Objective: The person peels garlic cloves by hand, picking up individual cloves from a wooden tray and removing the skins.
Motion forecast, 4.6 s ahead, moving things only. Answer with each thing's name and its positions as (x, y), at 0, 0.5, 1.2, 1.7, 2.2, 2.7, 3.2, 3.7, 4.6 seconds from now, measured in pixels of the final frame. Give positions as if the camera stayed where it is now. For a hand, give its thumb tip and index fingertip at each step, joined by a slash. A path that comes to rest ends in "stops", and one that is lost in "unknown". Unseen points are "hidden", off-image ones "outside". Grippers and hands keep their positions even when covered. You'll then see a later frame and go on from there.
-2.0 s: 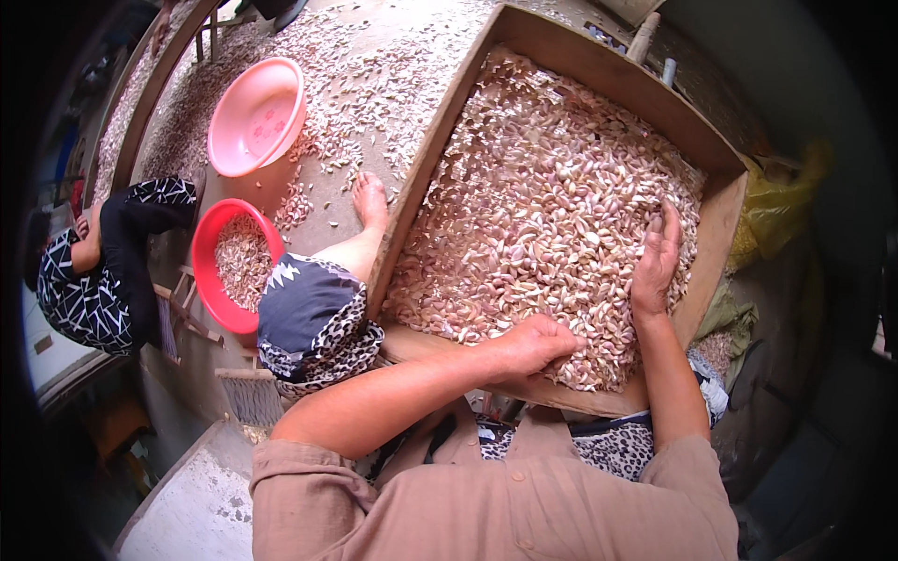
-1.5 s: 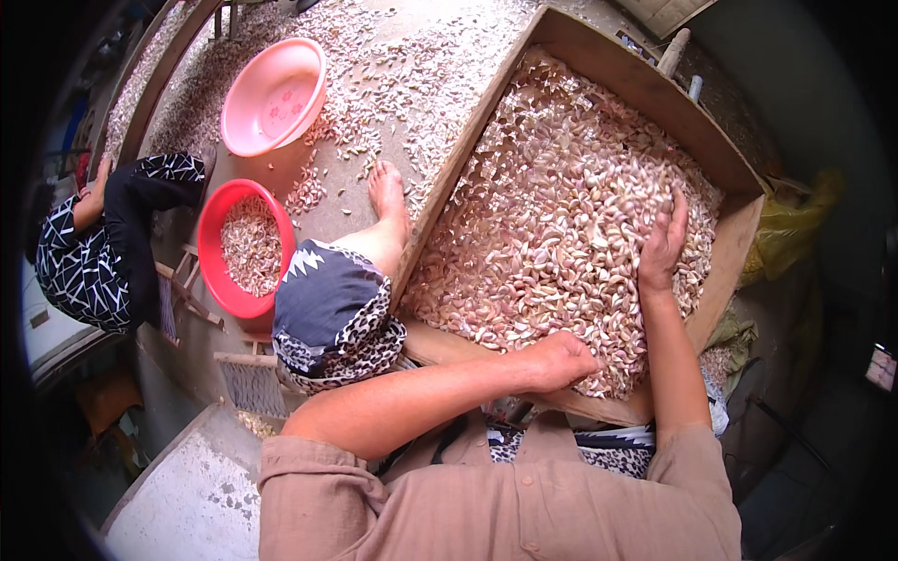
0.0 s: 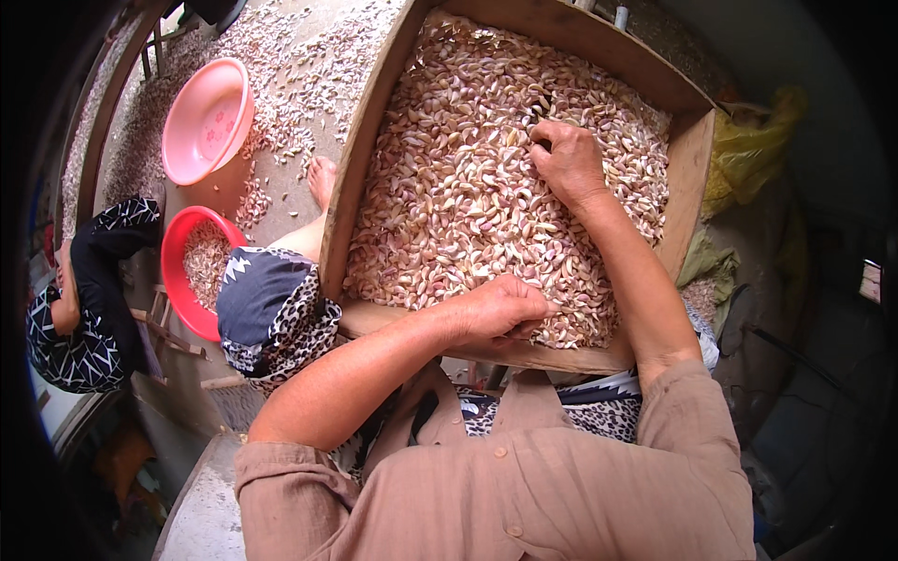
small garlic clove: (535, 139) (563, 239) (530, 252) hidden hidden hidden hidden hidden hidden
left hand: (557, 305)/(523, 330) (534, 263)/(529, 295) (522, 250)/(526, 282) (562, 311)/(520, 334) (567, 323)/(524, 344) (567, 329)/(525, 348) (565, 333)/(520, 348) (566, 340)/(522, 357) (567, 331)/(528, 348)
right hand: (542, 145)/(538, 140) (566, 244)/(564, 241) (547, 251)/(543, 244) (547, 212)/(557, 183) (532, 225)/(541, 195) (513, 271)/(502, 244) (542, 242)/(536, 232) (549, 290)/(534, 283) (458, 158)/(462, 148)

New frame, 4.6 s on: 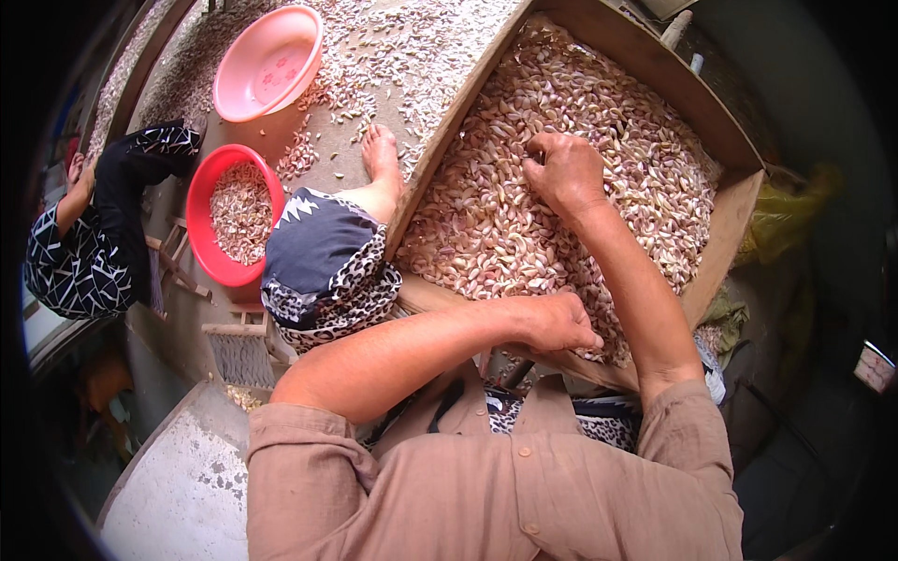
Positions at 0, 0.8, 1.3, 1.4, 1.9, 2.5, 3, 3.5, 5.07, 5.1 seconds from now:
left hand: (601, 344)/(563, 353) (575, 254)/(575, 278) (591, 289)/(563, 317) (595, 307)/(558, 331) (592, 339)/(550, 351) (594, 349)/(554, 357) (592, 347)/(552, 355) (591, 340)/(552, 351) (586, 311)/(557, 333) (587, 314)/(556, 335)
right hand: (531, 159)/(535, 151) (589, 215)/(582, 213) (631, 276)/(632, 271) (649, 268)/(648, 262) (688, 236)/(692, 224) (685, 213)/(690, 200) (713, 208)/(704, 197) (652, 283)/(645, 275) (658, 267)/(691, 252) (656, 265)/(690, 250)

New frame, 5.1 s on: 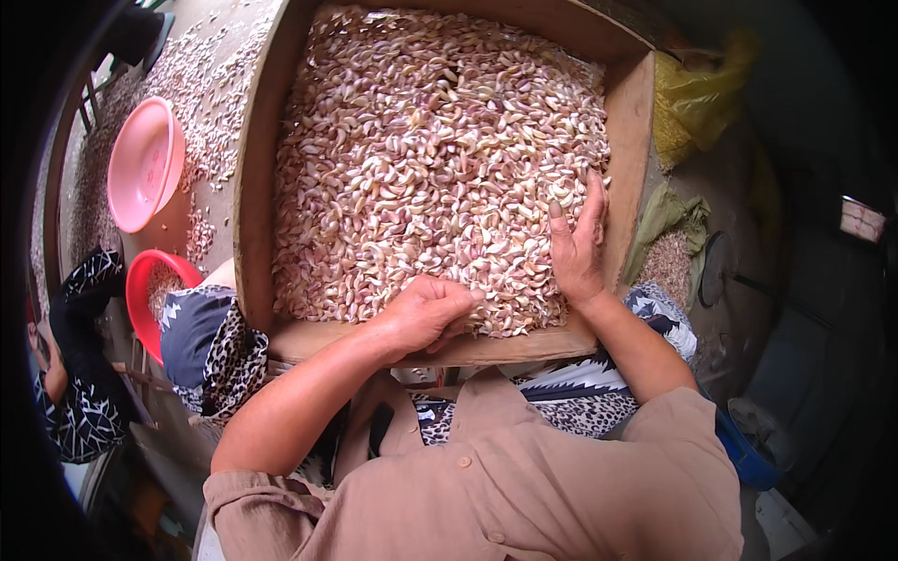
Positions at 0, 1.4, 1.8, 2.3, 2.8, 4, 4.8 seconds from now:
left hand: (482, 295)/(453, 331) (500, 317)/(457, 344) (496, 317)/(455, 344) (500, 320)/(455, 344) (497, 318)/(453, 342) (485, 317)/(449, 346) (478, 317)/(441, 346)
right hand: (551, 207)/(590, 174) (499, 142)/(540, 98) (386, 248)/(384, 214) (517, 121)/(536, 89) (484, 275)/(479, 249) (580, 153)/(576, 147) (568, 178)/(560, 176)

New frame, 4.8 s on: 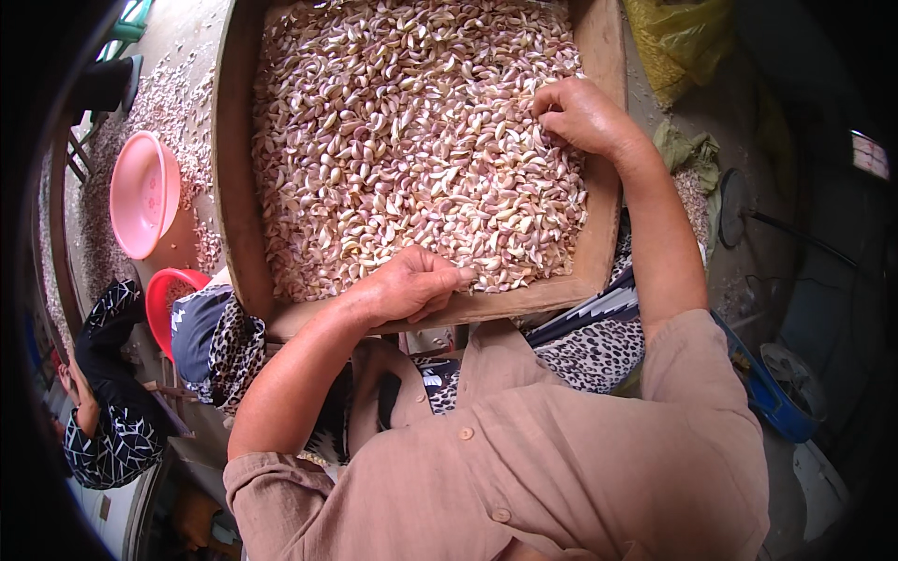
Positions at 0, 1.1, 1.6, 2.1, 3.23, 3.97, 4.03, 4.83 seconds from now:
left hand: (469, 275)/(434, 308) (478, 272)/(436, 310) (479, 272)/(438, 310) (453, 232)/(440, 273) (402, 189)/(405, 238) (430, 207)/(416, 256) (429, 208)/(417, 255) (407, 196)/(429, 211)
right hand: (548, 121)/(540, 120) (512, 97)/(499, 85) (501, 97)/(492, 91) (493, 95)/(487, 91) (444, 165)/(444, 159) (504, 83)/(506, 78) (504, 83)/(507, 79) (430, 238)/(414, 221)

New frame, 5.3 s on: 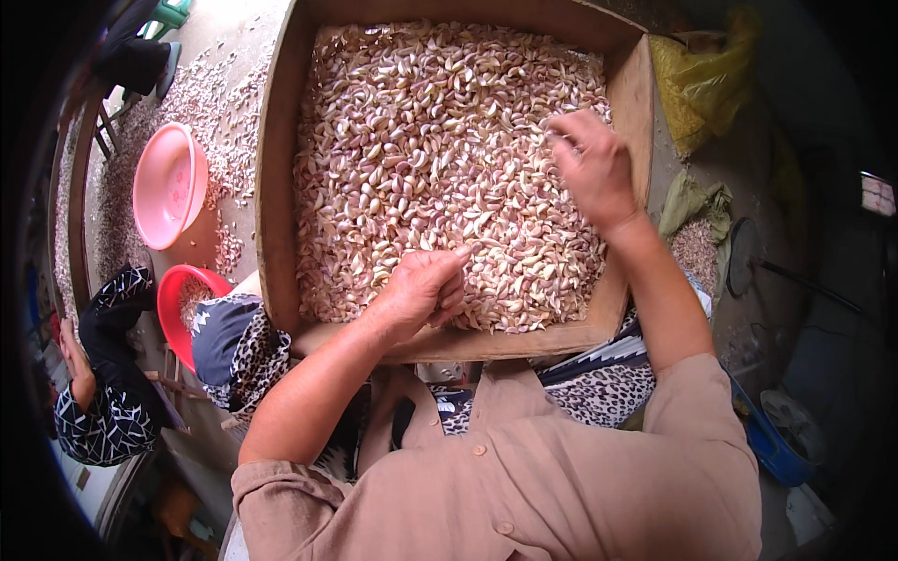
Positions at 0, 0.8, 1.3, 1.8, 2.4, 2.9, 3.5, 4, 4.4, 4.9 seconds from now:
pale garlic clove: hidden hidden hidden hidden hidden hidden (424, 268) (457, 242) (452, 252) (447, 248)
left hand: (464, 248)/(439, 287) (502, 329)/(455, 352) (520, 396)/(468, 406) (516, 398)/(462, 403) (519, 390)/(464, 392) (525, 391)/(470, 396) (527, 376)/(479, 393) (458, 246)/(472, 286) (446, 243)/(466, 278) (439, 242)/(455, 272)
right hand: (563, 143)/(554, 131) (570, 160)/(563, 151) (535, 159)/(519, 139) (549, 241)/(548, 241) (539, 294)/(521, 290) (464, 229)/(448, 220) (440, 271)/(431, 265) (468, 238)/(462, 237) (465, 258)/(460, 255) (457, 256)/(455, 259)

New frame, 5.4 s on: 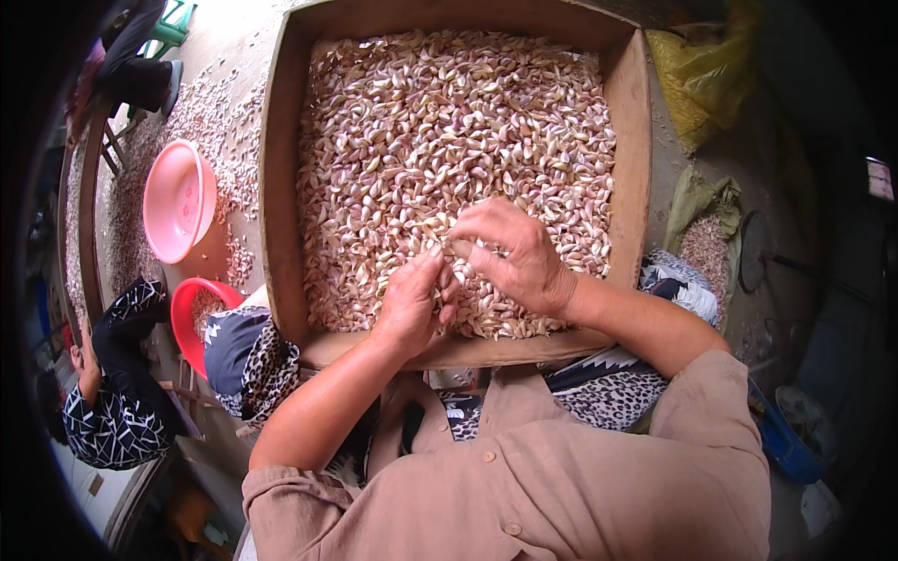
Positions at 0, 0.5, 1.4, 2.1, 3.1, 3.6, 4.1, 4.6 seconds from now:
white garlic clove: hidden hidden hidden hidden hidden (510, 186) (491, 201) (463, 248)
handful of garlic cloves: (438, 299) (442, 312) (446, 318) (439, 320) hidden hidden hidden hidden
left hand: (435, 248)/(446, 272) (454, 256)/(441, 292) (463, 264)/(449, 302) (460, 265)/(440, 303) (470, 276)/(444, 312) (465, 263)/(453, 297) (457, 251)/(465, 273) (465, 256)/(472, 271)
right hand: (468, 248)/(463, 233) (582, 119)/(584, 100) (569, 111)/(562, 106) (474, 280)/(454, 244) (507, 275)/(511, 269) (523, 185)/(516, 174) (505, 202)/(499, 192) (478, 248)/(470, 237)

